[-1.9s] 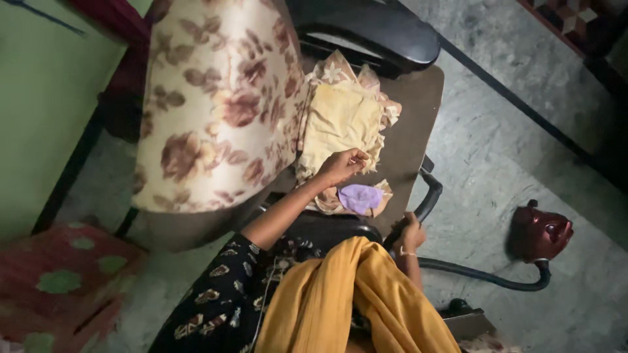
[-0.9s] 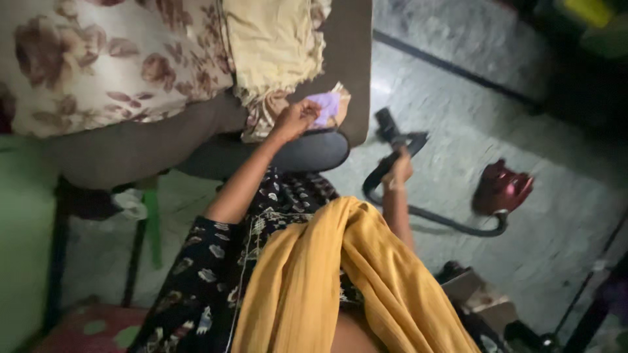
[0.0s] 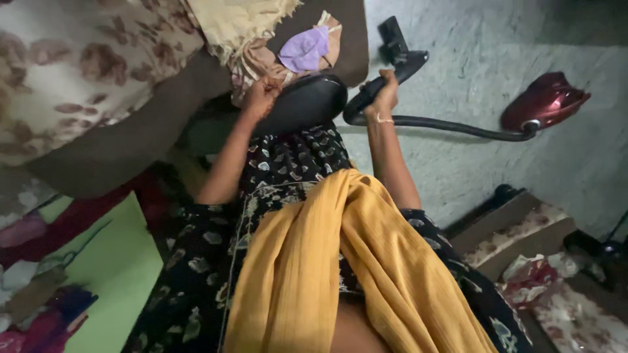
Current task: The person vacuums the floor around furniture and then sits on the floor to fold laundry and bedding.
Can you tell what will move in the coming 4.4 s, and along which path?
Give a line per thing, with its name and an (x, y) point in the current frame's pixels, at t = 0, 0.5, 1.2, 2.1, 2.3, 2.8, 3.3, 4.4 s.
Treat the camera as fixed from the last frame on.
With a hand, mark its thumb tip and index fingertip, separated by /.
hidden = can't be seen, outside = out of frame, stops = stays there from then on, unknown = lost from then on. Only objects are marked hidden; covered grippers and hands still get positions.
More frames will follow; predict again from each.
black vacuum wand with hose: (410, 65) (385, 83) (383, 62) outside outside (293, 1) (270, 15) (296, 11)
striped floral lace cover: (257, 67) (255, 64) (258, 63) (267, 59) (257, 66) (246, 77) (240, 75) (221, 94)
left hand: (279, 90)/(279, 88) (270, 89)/(272, 87) (269, 72)/(268, 69) (264, 67)/(266, 62) (251, 60)/(251, 49) (235, 87)/(239, 77) (231, 90)/(237, 85) (206, 86)/(203, 75)
right hand: (383, 67)/(380, 74) (359, 87)/(357, 95) (357, 97)/(352, 100) (321, 89)/(332, 76) (326, 97)/(345, 79) (298, 105)/(304, 90) (291, 112)/(309, 88) (296, 84)/(315, 57)

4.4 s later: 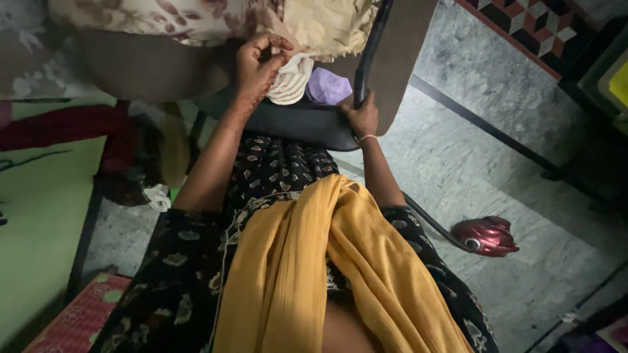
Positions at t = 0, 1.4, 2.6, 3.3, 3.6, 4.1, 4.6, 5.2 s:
black vacuum wand with hose: (370, 51) (335, 41) (369, 8) (390, 18) (393, 19) (396, 34) outside outside
striped floral lace cover: (287, 74) (273, 63) (269, 50) (274, 60) (277, 61) (285, 61) (303, 73) (335, 79)
left hand: (283, 59)/(288, 50) (265, 43)/(270, 36) (270, 13)/(271, 2) (271, 28)/(271, 18) (275, 30)/(280, 19) (277, 41)/(278, 31) (313, 38)/(322, 29) (305, 13)/outside
right hand: (339, 105)/(364, 93) (309, 93)/(319, 95) (340, 60)/(367, 57) (365, 67)/(381, 75) (376, 61)/(396, 73) (379, 86)/(385, 88) (313, 66)/(312, 40) (398, 134)/(407, 128)

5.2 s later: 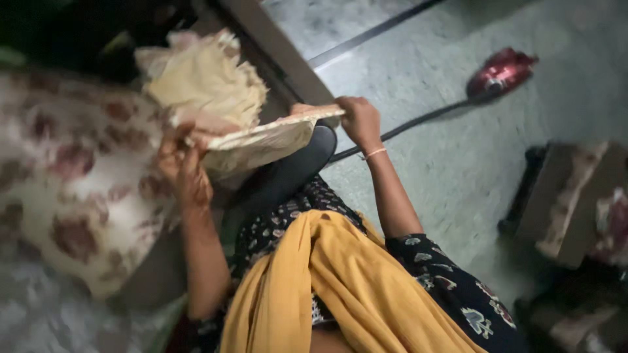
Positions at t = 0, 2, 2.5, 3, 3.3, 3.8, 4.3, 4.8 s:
pale yellow cloth: (206, 83) (206, 83) (206, 83) (206, 83) (206, 83) (212, 92) (182, 55) outside
striped floral lace cover: (260, 142) (102, 215) (82, 220) (105, 209) (113, 202) (117, 194) (93, 199) (109, 273)
left hand: (199, 141)/(184, 126) (25, 313)/(26, 308) (112, 240)/(81, 236) (134, 231)/(103, 225) (95, 190)/(38, 184) outside (10, 142)/outside (87, 200)/(35, 198)

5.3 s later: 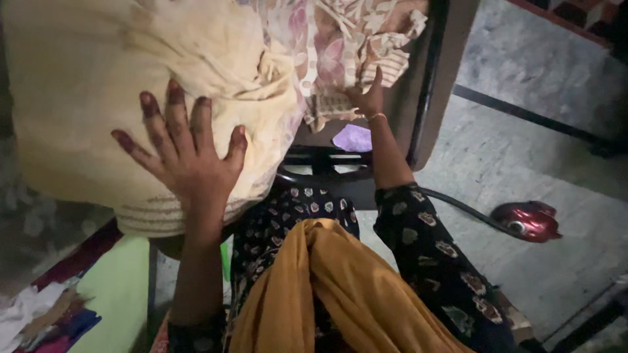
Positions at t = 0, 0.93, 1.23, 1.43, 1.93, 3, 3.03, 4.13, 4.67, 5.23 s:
small purple cloth: (353, 138) (353, 138) (353, 138) (353, 138) (353, 138) (353, 138) (353, 138) (353, 138) (340, 156) (320, 184)
pale yellow cloth: (147, 103) (53, 200) stops
striped floral lace cover: (348, 59) (457, 135) (205, 352) outside (245, 165) (199, 266) (195, 266) (199, 120) (219, 159) (205, 219)
striped floral lace cover: hidden (335, 189) (335, 189) (335, 189) (335, 189) (335, 189) (335, 189) (340, 18) (357, 118) (358, 154)
left hand: (236, 126)/(201, 95) (251, 171)/(197, 124) outside/(190, 308) outside/(164, 324) (242, 172)/(169, 139) (227, 213)/(152, 226) (231, 210)/(162, 222) (241, 192)/(182, 171) (229, 188)/(167, 170) (266, 233)/(252, 224)
right hand: (346, 91)/(371, 69) (511, 167)/(507, 153) (359, 309)/(358, 267) (148, 316)/(129, 305) (312, 159)/(324, 135) (202, 218)/(168, 213) (203, 220)/(170, 215) (347, 27)/(355, 18) (365, 133)/(367, 128) (337, 178)/(334, 172)

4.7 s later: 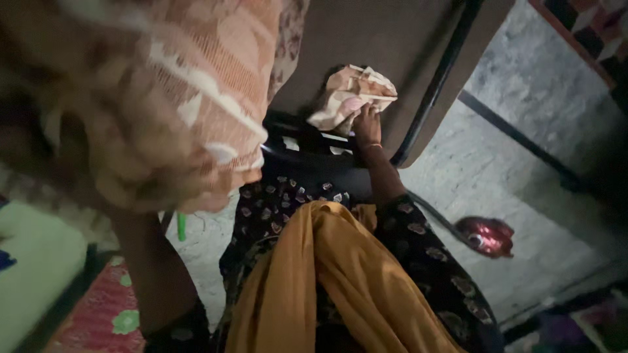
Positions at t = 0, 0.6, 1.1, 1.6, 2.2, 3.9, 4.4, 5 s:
small purple cloth: (331, 136) (298, 161) (109, 226) outside outside stops
striped floral lace cover: (167, 98) (132, 173) (127, 161) (127, 161) (152, 154) (152, 77) (170, 31) (216, 71)
striped floral lace cover: (353, 95) (349, 135) (259, 222) (254, 218) (248, 193) (345, 231) (340, 263) (416, 131)
left hand: (180, 142)/(88, 97) (218, 209)/(199, 196) (84, 208)/(110, 197) (89, 9)/outside (211, 134)/(197, 86) (343, 125)/(363, 73) (342, 106)/(338, 67) (280, 205)/(303, 206)
right hand: (359, 115)/(361, 110) (318, 157)/(316, 151) (281, 211)/(272, 194) (271, 209)/(268, 198) (235, 168)/(224, 165) (375, 245)/(375, 243) (370, 257)/(362, 242) (450, 112)/(433, 105)

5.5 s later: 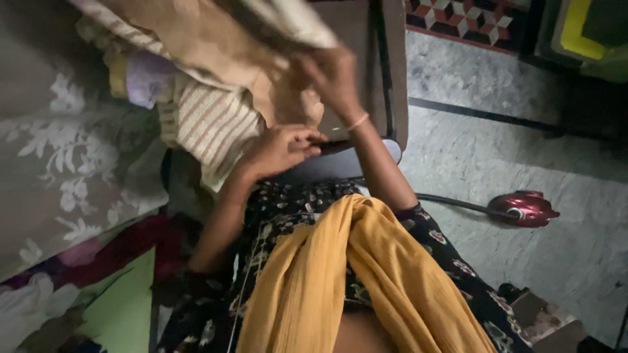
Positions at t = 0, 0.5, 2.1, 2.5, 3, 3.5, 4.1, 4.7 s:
black vacuum wand with hose: (385, 69) (385, 69) (385, 69) (385, 69) (385, 69) (385, 69) (385, 69) (405, 61)
striped floral lace cover: (294, 24) (398, 89) (427, 112) (481, 126) (383, 80) (356, 93) (335, 103) (328, 111)
left hand: (317, 156)/(321, 140) (355, 139)/(357, 103) (357, 103)/(352, 86) (357, 135)/(362, 126) unknown
right hand: (300, 58)/(306, 56) (431, 93)/(430, 80) (540, 130)/(558, 116) (599, 125)/(603, 107) (570, 16)/(562, 16) (473, 40)/(480, 26) (401, 115)/(398, 109) (384, 119)/(380, 114)

